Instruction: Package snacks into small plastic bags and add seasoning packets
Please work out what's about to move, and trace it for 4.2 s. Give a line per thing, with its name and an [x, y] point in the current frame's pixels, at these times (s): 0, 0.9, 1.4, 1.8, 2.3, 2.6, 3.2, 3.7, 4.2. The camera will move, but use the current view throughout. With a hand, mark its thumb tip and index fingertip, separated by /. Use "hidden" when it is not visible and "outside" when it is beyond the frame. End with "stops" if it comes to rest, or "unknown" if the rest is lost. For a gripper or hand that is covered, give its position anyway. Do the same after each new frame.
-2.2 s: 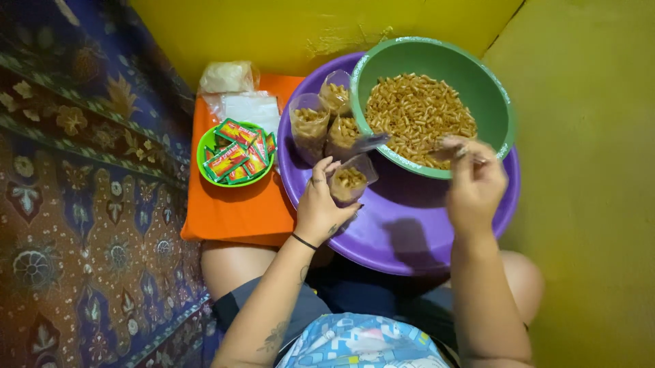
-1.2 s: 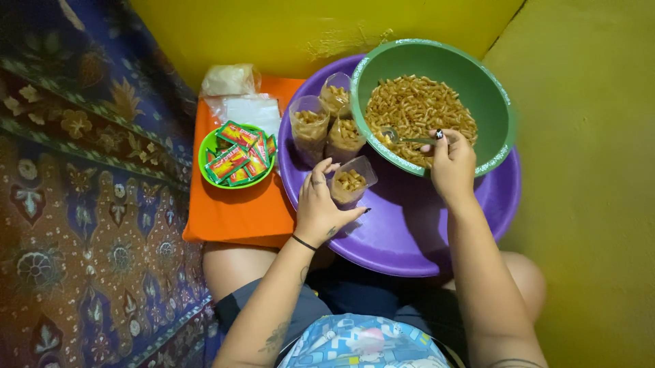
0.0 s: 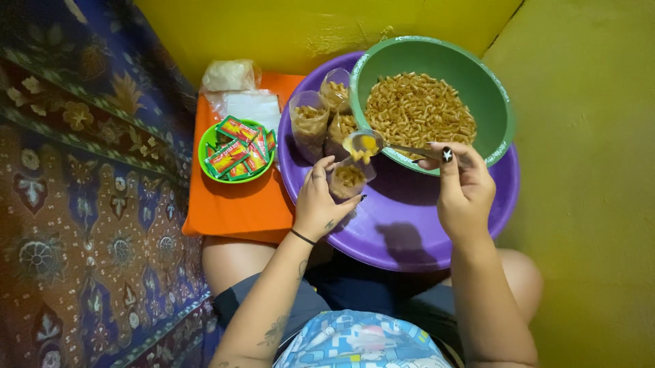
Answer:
metal spoon: [394, 148] [374, 172] [374, 176] [379, 170] [376, 175] [379, 163] [470, 138] [442, 148] [443, 150]
left hand: [358, 202]/[333, 159] [356, 199]/[329, 156] [354, 200]/[328, 155] [355, 210]/[336, 158] [355, 212]/[343, 174] [356, 200]/[336, 176] [360, 206]/[337, 162] stops
right hand: [449, 153]/[440, 148] [392, 184]/[387, 183] [394, 181]/[392, 188] [405, 180]/[399, 184] [402, 183]/[398, 187] [413, 176]/[405, 174] [495, 146]/[490, 140] [471, 150]/[466, 147] [480, 147]/[471, 146]

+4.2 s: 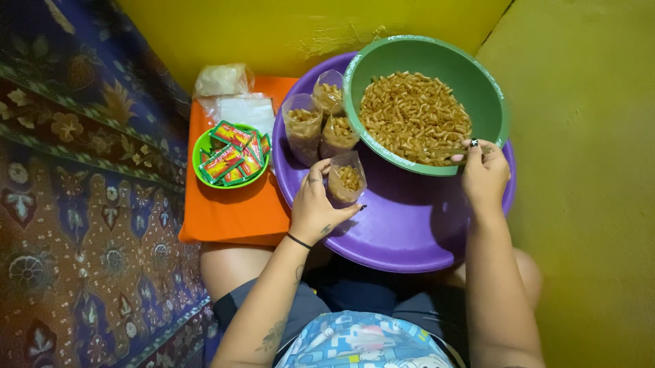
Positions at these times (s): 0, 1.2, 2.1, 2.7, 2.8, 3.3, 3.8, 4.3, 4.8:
metal spoon: [438, 149] [390, 163] [376, 174] [375, 178] [373, 184] [375, 175] [366, 181] [371, 178] [363, 174]
left hand: [357, 211]/[329, 162] [357, 200]/[333, 167] [357, 208]/[332, 168] [357, 210]/[325, 164] [352, 208]/[328, 167] [351, 201]/[323, 162] [353, 201]/[325, 158] [345, 205]/[326, 160] [352, 190]/[329, 153]
right hand: [475, 145]/[466, 144] [433, 162]/[425, 162] [401, 188]/[398, 188] [400, 189]/[399, 191] [398, 191]/[398, 195] [397, 181]/[393, 184] [386, 186]/[384, 192] [395, 182]/[393, 188] [382, 182]/[381, 184]

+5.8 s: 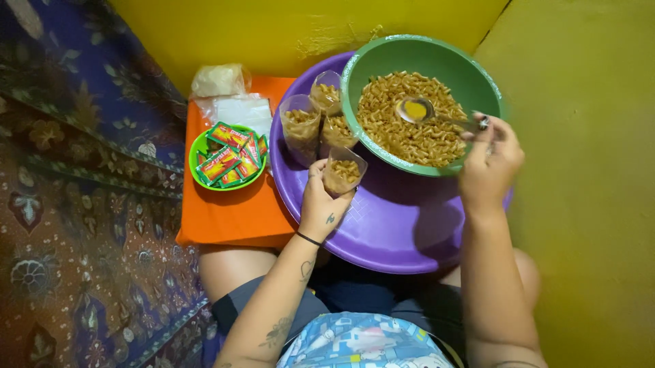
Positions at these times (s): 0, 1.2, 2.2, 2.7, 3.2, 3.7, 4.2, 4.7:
metal spoon: [442, 118] [422, 145] [389, 153] [364, 179] [370, 178] [372, 173] [426, 129] [409, 133]
left hand: [354, 191]/[332, 163] [361, 198]/[327, 159] [357, 191]/[331, 162] [359, 191]/[342, 163] [359, 194]/[341, 166] [358, 195]/[338, 164] [362, 199]/[334, 162] [365, 200]/[326, 155]
right hand: [489, 125]/[481, 122] [465, 140]/[459, 138] [434, 153]/[426, 151] [384, 195]/[374, 191] [391, 193]/[384, 191] [393, 188]/[386, 184] [458, 135]/[450, 128] [431, 138]/[425, 132]

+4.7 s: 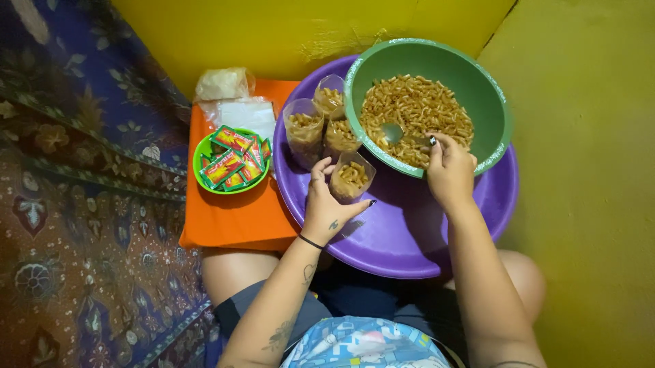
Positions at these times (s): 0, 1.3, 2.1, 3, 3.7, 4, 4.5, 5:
metal spoon: [411, 138] [408, 152] [383, 171] [476, 135] [452, 160] [456, 149] [398, 160] [385, 168]
left hand: [367, 205]/[328, 160] [365, 206]/[340, 170] [360, 201]/[346, 172] [365, 202]/[335, 161] [366, 204]/[336, 162] [364, 203]/[338, 164] [363, 200]/[341, 171] [364, 196]/[343, 171]
right hand: [433, 143]/[427, 137] [463, 148]/[457, 144] [415, 197]/[404, 191] [509, 143]/[504, 138] [491, 154]/[481, 153] [500, 145]/[491, 146] [447, 145]/[437, 146] [415, 186]/[404, 178]

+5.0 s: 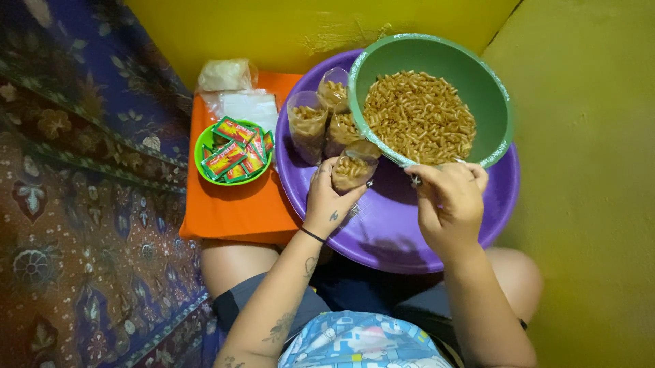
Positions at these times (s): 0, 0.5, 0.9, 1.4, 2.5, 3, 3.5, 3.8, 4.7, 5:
metal spoon: [389, 160] [380, 174] [444, 132] [427, 144] [397, 152] [406, 142] [434, 142] [430, 141] [425, 147] [425, 147]
left hand: [366, 190]/[345, 164] [357, 190]/[341, 166] [360, 186]/[329, 157] [360, 181]/[334, 158] [364, 191]/[336, 160] [365, 190]/[336, 158] [361, 189]/[343, 162] [362, 189]/[344, 160] [343, 197]/[323, 173] [331, 193]/[329, 175]
right hand: [418, 179]/[408, 170] [421, 194]/[401, 189] [473, 140]/[470, 131] [458, 146]/[454, 142] [444, 144]/[434, 146] [452, 165]/[442, 161] [458, 155]/[455, 145] [451, 157]/[448, 145] [360, 205]/[363, 156] [400, 168]/[355, 155]

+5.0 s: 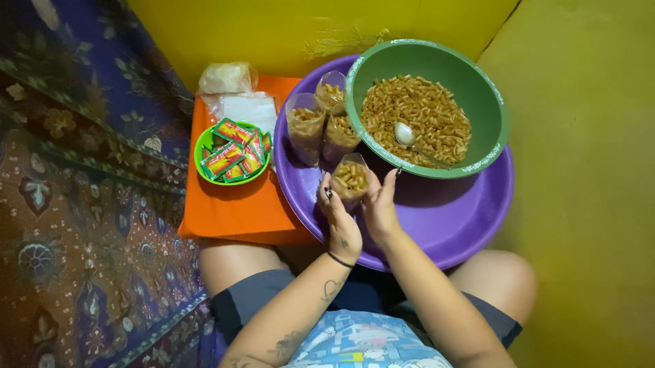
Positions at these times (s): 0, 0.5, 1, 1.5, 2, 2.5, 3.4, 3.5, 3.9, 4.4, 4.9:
small clear plastic snack bag: [350, 181] [321, 160] [320, 165] [317, 154] [318, 156] [318, 155] [315, 140] [315, 138] [315, 128] [315, 135] [315, 135]
small clear plastic snack bag: [305, 128] [305, 128] [305, 128] [305, 128] [305, 128] [305, 128] [308, 96] stops
small clear plastic snack bag: [331, 93] [331, 93] [331, 93] [331, 93] [331, 93] [331, 93] [335, 85] stops
small clear plastic snack bag: [340, 136] [340, 136] [340, 136] [340, 136] [340, 136] [340, 136] [341, 125] stops
left hand: [329, 195]/[327, 177] [294, 159]/[307, 138] [295, 168]/[303, 152] [295, 168]/[296, 152] [316, 185]/[296, 154] [321, 188]/[281, 129] [316, 173]/[284, 113] [319, 176]/[284, 112] [343, 155]/[298, 86] [343, 171]/[282, 107] [341, 169]/[284, 109]
right hand: [396, 170]/[353, 157] [374, 165]/[339, 149] [358, 175]/[336, 162] [356, 168]/[330, 160] [329, 204]/[330, 179] [332, 189]/[356, 162] [320, 167]/[332, 131] [317, 168]/[333, 123] [357, 140]/[355, 135] [351, 79]/[355, 84] [365, 81]/[367, 87]

